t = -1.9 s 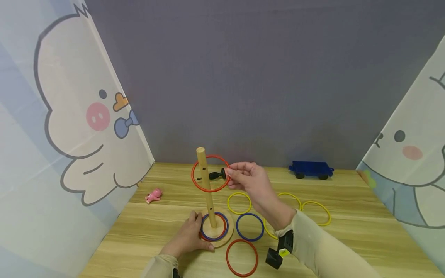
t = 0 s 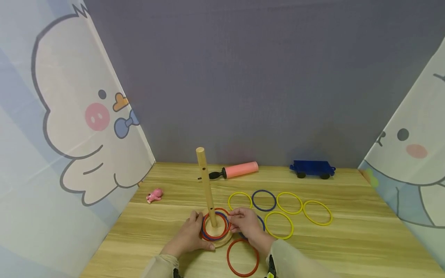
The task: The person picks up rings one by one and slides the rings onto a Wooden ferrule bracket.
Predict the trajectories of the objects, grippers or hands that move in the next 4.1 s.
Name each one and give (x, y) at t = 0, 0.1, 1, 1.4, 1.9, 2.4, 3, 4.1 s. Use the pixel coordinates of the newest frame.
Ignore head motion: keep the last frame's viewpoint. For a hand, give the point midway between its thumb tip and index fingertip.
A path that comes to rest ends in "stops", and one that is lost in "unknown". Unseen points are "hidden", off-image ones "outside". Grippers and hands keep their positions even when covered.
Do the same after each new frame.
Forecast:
yellow plastic ring: (318, 212) (318, 212) (318, 212) (318, 212) (318, 212) (318, 212) (317, 212) (314, 223)
right hand: (226, 221) (225, 221) (235, 222) (257, 221) (286, 221) (313, 219) (334, 221) (331, 231)

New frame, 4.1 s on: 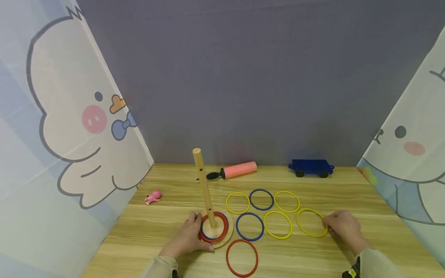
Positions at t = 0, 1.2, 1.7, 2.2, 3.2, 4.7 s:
yellow plastic ring: (312, 222) (286, 224) (271, 220) (257, 212) (242, 201) (216, 172)
right hand: (330, 229) (301, 223) (285, 218) (271, 210) (256, 198) (233, 167)

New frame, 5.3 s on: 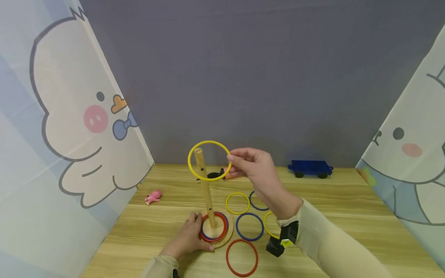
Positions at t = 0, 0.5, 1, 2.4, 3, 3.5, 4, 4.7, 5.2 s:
yellow plastic ring: (210, 161) (209, 160) (209, 163) (217, 214) (215, 225) stops
right hand: (227, 157) (226, 158) (226, 160) (229, 212) (225, 222) (224, 225) (236, 221) (250, 240) (255, 254)

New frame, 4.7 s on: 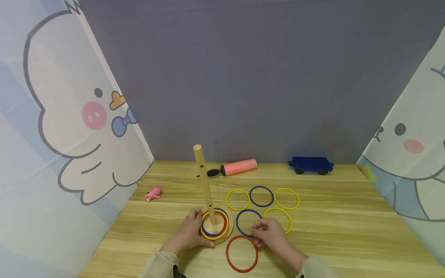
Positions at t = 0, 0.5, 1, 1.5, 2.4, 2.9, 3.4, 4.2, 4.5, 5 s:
red plastic ring: (242, 254) (242, 254) (245, 258) (246, 257) (242, 233) (239, 214) (232, 198) (216, 174) (211, 169) (206, 159)
right hand: (251, 237) (255, 251) (255, 254) (256, 255) (253, 229) (252, 212) (246, 195) (232, 171) (228, 164) (224, 155)

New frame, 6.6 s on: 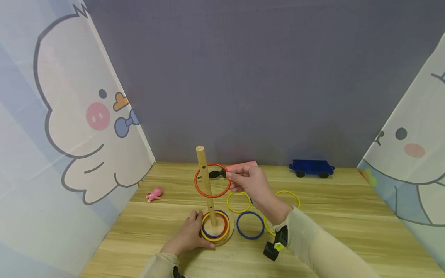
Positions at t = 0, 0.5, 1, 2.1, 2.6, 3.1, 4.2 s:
red plastic ring: (213, 181) (216, 191) (217, 203) (217, 223) (216, 225) stops
right hand: (226, 176) (229, 188) (229, 199) (228, 221) (228, 224) (234, 223) (279, 222)

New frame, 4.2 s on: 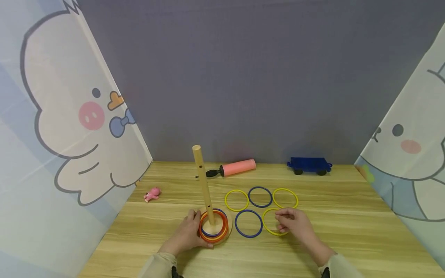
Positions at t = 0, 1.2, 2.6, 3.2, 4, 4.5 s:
yellow plastic ring: (276, 222) (277, 222) (278, 226) (275, 221) (265, 212) (260, 210)
right hand: (277, 221) (291, 224) (291, 227) (289, 223) (279, 213) (273, 206)

